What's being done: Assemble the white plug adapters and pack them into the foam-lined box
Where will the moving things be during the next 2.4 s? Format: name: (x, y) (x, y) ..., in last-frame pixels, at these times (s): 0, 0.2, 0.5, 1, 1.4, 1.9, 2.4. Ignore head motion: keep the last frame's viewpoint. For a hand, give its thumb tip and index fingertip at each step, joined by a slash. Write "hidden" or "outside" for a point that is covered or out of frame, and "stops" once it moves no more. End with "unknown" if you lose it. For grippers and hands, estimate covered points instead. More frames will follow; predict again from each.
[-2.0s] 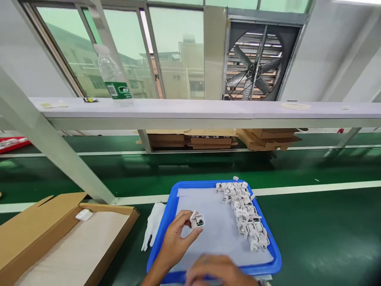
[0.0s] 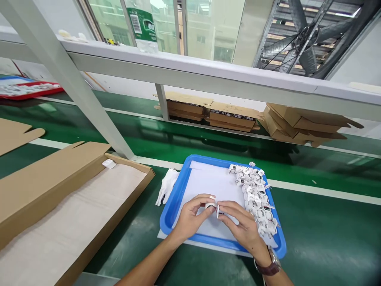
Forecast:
right hand: (222, 217)/(218, 210) (222, 218)/(219, 210) (219, 218)/(213, 210) (219, 217)/(217, 201) stops

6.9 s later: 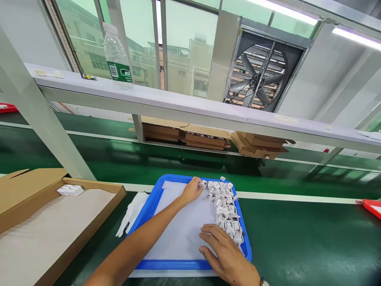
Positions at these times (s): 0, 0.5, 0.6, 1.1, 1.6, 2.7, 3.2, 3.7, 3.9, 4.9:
white plug adapter: (203, 184) (188, 217) (189, 220) (186, 224) (180, 221) (177, 217) (178, 217) (184, 218) stops
left hand: (205, 184)/(203, 182) (184, 224)/(192, 210) (183, 227)/(192, 213) (180, 230)/(190, 218) (180, 229)/(182, 213) (181, 222)/(182, 217) (181, 228)/(187, 216) (181, 231)/(186, 219) stops
right hand: (204, 250)/(198, 236) (195, 214)/(189, 210) (192, 217)/(188, 213) (188, 224)/(186, 218) (195, 218)/(188, 216) (186, 238)/(176, 225) (189, 233)/(180, 221) (188, 228)/(185, 217) stops

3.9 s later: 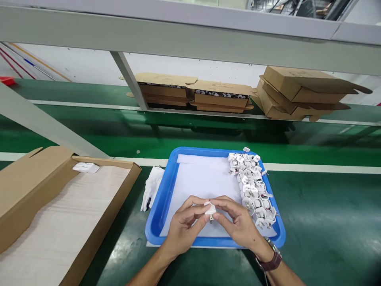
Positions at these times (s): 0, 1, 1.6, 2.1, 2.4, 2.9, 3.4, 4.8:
white plug adapter: (210, 209) (210, 210) (210, 209) (198, 203) (97, 173) (91, 169) hidden (94, 169)
left hand: (207, 216)/(213, 207) (208, 216)/(213, 207) (214, 219)/(214, 203) (201, 211)/(199, 196) (108, 177)/(103, 166) (100, 166)/(93, 163) (85, 145)/(76, 138) (221, 217)/(226, 211)
right hand: (214, 214)/(209, 202) (213, 216)/(208, 202) (213, 209)/(213, 192) (215, 210)/(214, 195) (207, 228)/(203, 209) unknown

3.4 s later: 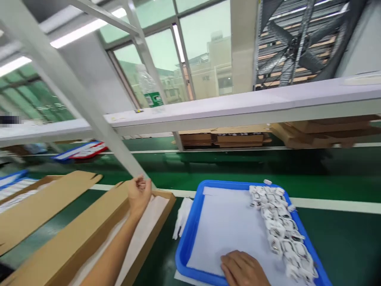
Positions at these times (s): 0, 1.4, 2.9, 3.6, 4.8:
white plug adapter: hidden (235, 233) (230, 232) (232, 238) (219, 225)
left hand: (152, 178)/(148, 174) (238, 241)/(243, 239) (230, 240)/(234, 225) (229, 245)/(234, 230) (223, 232)/(220, 219)
right hand: (225, 266)/(218, 264) (241, 234)/(234, 220) (240, 245)/(230, 234) (236, 244)/(229, 227) (237, 244)/(234, 228)

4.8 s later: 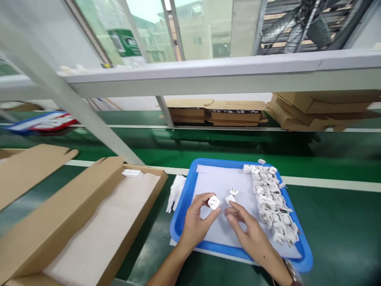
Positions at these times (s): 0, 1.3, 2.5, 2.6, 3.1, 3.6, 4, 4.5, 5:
white plug adapter: (214, 203) (142, 175) stops
white plug adapter: (231, 198) (231, 198) (230, 213) (229, 213) (222, 214) (224, 208) (227, 209) stops
left hand: (217, 209)/(214, 196) (121, 159)/(123, 156) (230, 211)/(237, 206) (229, 210)/(236, 206) (225, 209)/(227, 207) (225, 211)/(230, 202) (226, 214)/(230, 202) (226, 216)/(231, 203) (225, 215)/(228, 206)
right hand: (230, 218)/(227, 204) (221, 241)/(211, 235) (244, 214)/(240, 204) (240, 217)/(236, 205) (231, 222)/(223, 216) (233, 220)/(225, 208) (232, 215)/(227, 199) (234, 215)/(227, 202) (230, 216)/(224, 201)

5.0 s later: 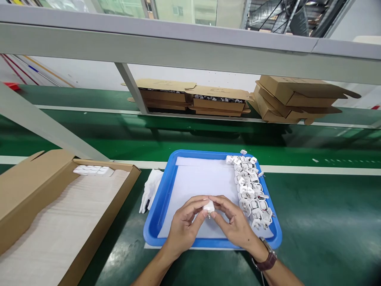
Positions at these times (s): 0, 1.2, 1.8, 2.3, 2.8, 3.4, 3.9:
white plug adapter: (209, 207) (148, 185) (108, 173) (112, 172) (110, 173) (111, 176) (111, 176)
white plug adapter: (229, 160) (229, 160) (229, 160) (229, 160) (229, 160) (229, 160) (214, 159)
left hand: (206, 211)/(210, 201) (155, 187)/(151, 172) (117, 172)/(112, 168) (119, 179)/(115, 177) (118, 178)/(113, 177) (215, 166)/(216, 158) (224, 162)/(221, 160)
right hand: (212, 212)/(206, 197) (208, 223)/(207, 204) (207, 228)/(202, 211) (206, 230)/(199, 214) (207, 229)/(198, 219) (201, 227)/(196, 224) unknown

